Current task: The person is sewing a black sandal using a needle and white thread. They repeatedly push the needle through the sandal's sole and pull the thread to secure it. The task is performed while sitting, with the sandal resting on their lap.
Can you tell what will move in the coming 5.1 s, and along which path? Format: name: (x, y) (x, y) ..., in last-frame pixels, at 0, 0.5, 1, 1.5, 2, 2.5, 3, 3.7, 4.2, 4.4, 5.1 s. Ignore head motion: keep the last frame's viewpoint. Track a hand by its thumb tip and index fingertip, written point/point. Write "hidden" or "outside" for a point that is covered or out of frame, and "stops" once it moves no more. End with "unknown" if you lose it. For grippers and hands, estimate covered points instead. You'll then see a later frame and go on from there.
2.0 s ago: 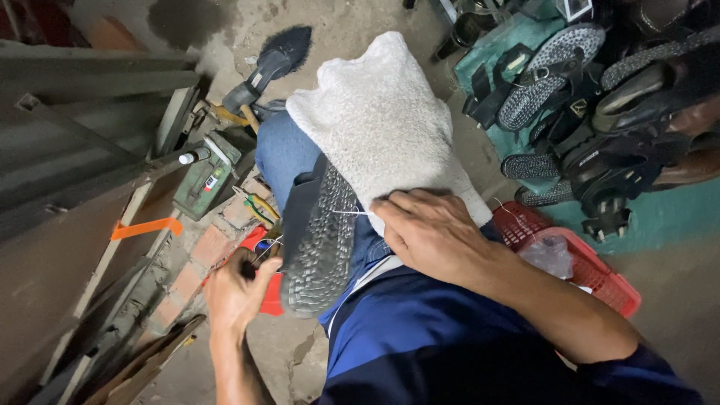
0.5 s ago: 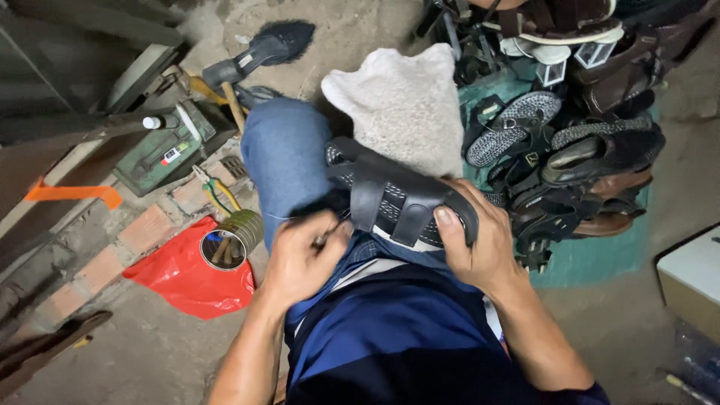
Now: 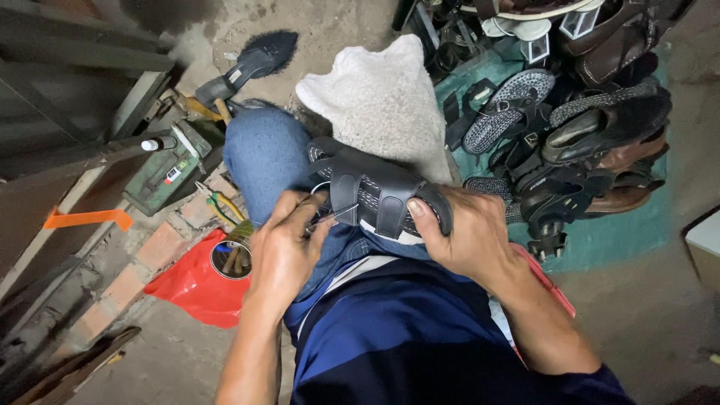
black two-strap sandal: (379, 191) (381, 195) (374, 197) (375, 189) (362, 197) (366, 199) (360, 201) (381, 190) (373, 196) (370, 196) (373, 182)
sewing awl needle with handle: (315, 225) (228, 261) (90, 319) (306, 227) (303, 241) (300, 234) (301, 230) (317, 222) (315, 218) (314, 217) (311, 210)
white thread: (322, 191) (299, 216) (241, 242) (315, 206) (266, 225) (258, 225) (255, 227) (263, 225) (273, 224) stops
left hand: (330, 223)/(325, 202) (242, 267)/(239, 282) (114, 304)/(114, 307) (311, 222)/(301, 189) (318, 230)/(315, 242) (327, 222)/(328, 209) (327, 217)/(325, 232) (343, 214)/(343, 207) (304, 283)/(306, 241) (304, 258)/(320, 216) (317, 235)/(331, 201)
right hand: (410, 202)/(432, 217) (412, 217)/(433, 230) (411, 210)/(420, 215) (403, 234)/(423, 210) (453, 148)/(458, 124) (405, 192)/(417, 214) (420, 264)/(402, 183) (437, 233)/(444, 231) (435, 218)/(439, 234) (451, 219)/(459, 237) (462, 192)/(470, 213)

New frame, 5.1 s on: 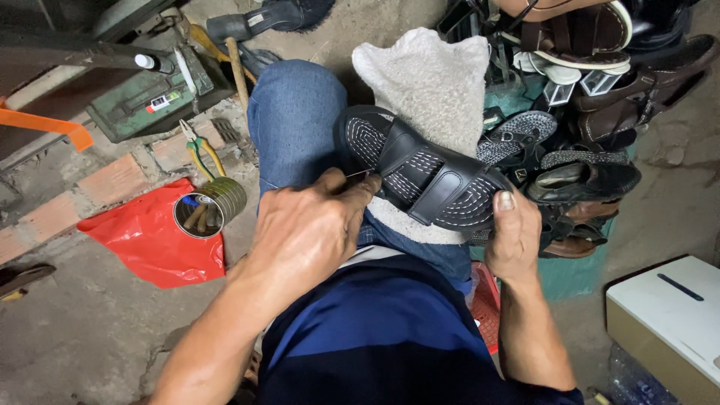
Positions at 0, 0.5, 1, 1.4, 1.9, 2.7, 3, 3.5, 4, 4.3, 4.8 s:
black two-strap sandal: (423, 171) (425, 170) (425, 170) (422, 172) (399, 181) (345, 175) (362, 184) (355, 189) (348, 194) (369, 181) (395, 183)
sewing awl needle with handle: (356, 182) (363, 181) (363, 183) (362, 181) (356, 189) hidden hidden hidden (249, 226) (280, 223) (315, 234)
white thread: (352, 175) (352, 175) (352, 175) (352, 175) (352, 175) (352, 175) (413, 186) (404, 177) (318, 201) (331, 188) (331, 188)
left hand: (357, 209)/(377, 178) (360, 210)/(381, 174) (361, 214)/(382, 177) (360, 207)/(380, 176) (369, 187)/(355, 205) (329, 188)/(342, 161) (340, 185)/(345, 177) (337, 181)/(334, 191) (286, 226)/(252, 237) (309, 207)/(304, 228) (352, 213)/(369, 203)
right hand: (508, 203)/(499, 226) (510, 195)/(507, 221) (509, 189)/(509, 219) (472, 209)/(476, 234) (416, 227)/(433, 195) (429, 167)/(437, 138) (436, 216)/(434, 219) (410, 184)/(398, 155) (410, 195)/(397, 197) (473, 259)/(448, 260) (423, 239)/(423, 173)

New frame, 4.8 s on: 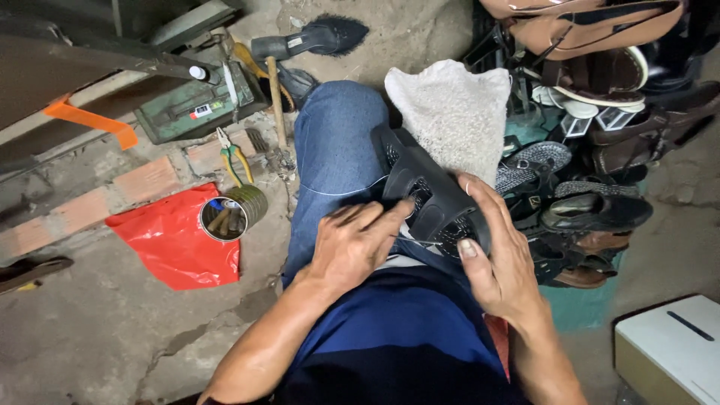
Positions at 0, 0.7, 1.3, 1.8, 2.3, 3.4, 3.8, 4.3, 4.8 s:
black two-strap sandal: (431, 194) (434, 200) (420, 203) (429, 201) (435, 202) (422, 204) stops
sewing awl needle with handle: (356, 235) (415, 255) (406, 247) (415, 239) (417, 229) hidden hidden (383, 260) (385, 259)
white thread: (366, 187) (416, 217) (403, 207) (335, 194) (328, 195) (323, 218) (390, 226) (407, 220) (323, 230)
left hand: (396, 216)/(413, 208) (418, 246)/(412, 256) (401, 227)/(396, 237) (414, 210)/(409, 208) (407, 189)/(406, 190) (191, 225)/(186, 229) (381, 246)/(388, 240) (387, 252)/(404, 239) (392, 249)/(411, 231)
right hand: (464, 242)/(465, 183) (468, 253)/(478, 264) (436, 273)/(488, 256) (475, 250)/(501, 263) (478, 248)/(502, 263) (485, 254)/(494, 252) (496, 212)/(511, 190) (493, 214)/(483, 230) (432, 309)/(464, 206)

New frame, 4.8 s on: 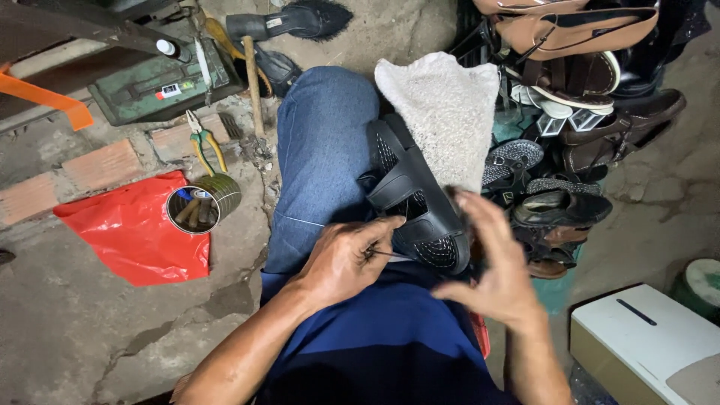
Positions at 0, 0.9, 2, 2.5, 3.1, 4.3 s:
black two-strap sandal: (416, 196) (432, 179) (441, 181) (433, 189) (416, 182) (401, 186)
sewing awl needle with handle: (377, 252) (412, 211) (399, 208) hidden hidden hidden
white thread: (309, 222) (311, 220) (311, 220) (311, 220) (311, 220) (376, 188)
left hand: (384, 241)/(404, 223) (395, 239)/(399, 240) (399, 226)/(424, 207) (391, 203)/(395, 208) (396, 183)/(398, 185) (384, 178)/(370, 199)
right hand: (424, 302)/(457, 199) (492, 212)/(484, 239) (501, 200)/(479, 227) (448, 231)/(455, 240) (412, 223)/(434, 208) (439, 183)/(425, 163)

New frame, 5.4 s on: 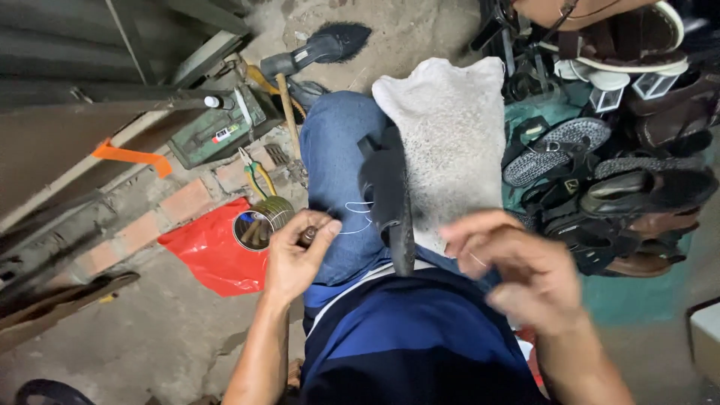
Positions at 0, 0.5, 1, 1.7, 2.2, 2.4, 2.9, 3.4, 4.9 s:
black two-strap sandal: (388, 200) (425, 195) (426, 196) (434, 194) (438, 191) (439, 191) (439, 191) (439, 195) (459, 188)
sewing awl needle with handle: (309, 234) (379, 235) (397, 268) (418, 236) (388, 228) (337, 279) (194, 241) (407, 269) (388, 231)
white thread: (357, 214) (388, 202) (388, 223) (415, 209) (418, 207) (390, 235) (347, 217) (338, 231) (331, 225)
left hand: (336, 226)/(333, 231) (370, 215)/(380, 209) (406, 252)/(394, 268) (405, 215)/(411, 203) (412, 226)/(416, 220) (367, 291)/(359, 289) (202, 215)/(190, 208) (412, 257)/(418, 227) (372, 250)/(391, 225)
right hand: (485, 295)/(466, 267) (455, 233)/(453, 178) (453, 235)/(448, 227) (470, 232)/(481, 254) (478, 230)/(482, 248) (478, 231)/(481, 249) (475, 232)/(499, 251) (471, 276)/(463, 219) (493, 212)/(495, 229)

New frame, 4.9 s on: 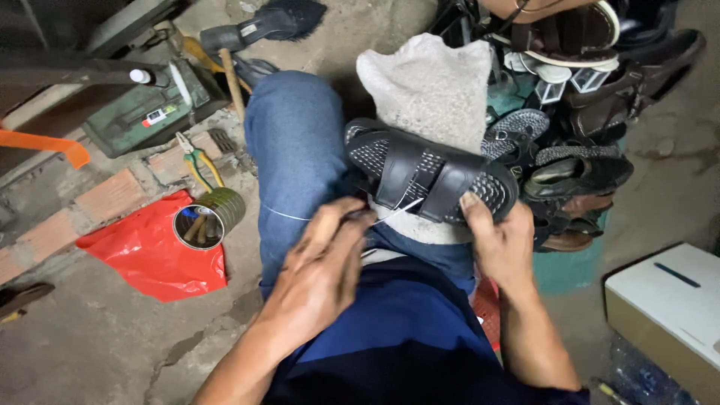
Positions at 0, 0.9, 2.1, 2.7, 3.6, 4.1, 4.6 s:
black two-strap sandal: (429, 174) (434, 170) (396, 170) (362, 187) (356, 191) (369, 182) (378, 183)
sewing awl needle with handle: (369, 220) (385, 215) hidden hidden (240, 226) (271, 219) (312, 226)
white thread: (290, 215) (290, 215) hidden hidden (355, 191) (327, 196) (350, 196)
left hand: (353, 242)/(373, 213) (397, 234)/(409, 195) (359, 194)/(373, 186) (319, 200)/(331, 195) (273, 229)/(234, 244) (296, 207)/(293, 219) (332, 220)/(340, 219)
right hand: (467, 198)/(469, 214) (475, 189)/(466, 215) (396, 248)/(420, 191) (450, 220)/(442, 224) (412, 197)/(407, 177) (443, 203)/(455, 169) (390, 261)/(407, 171)

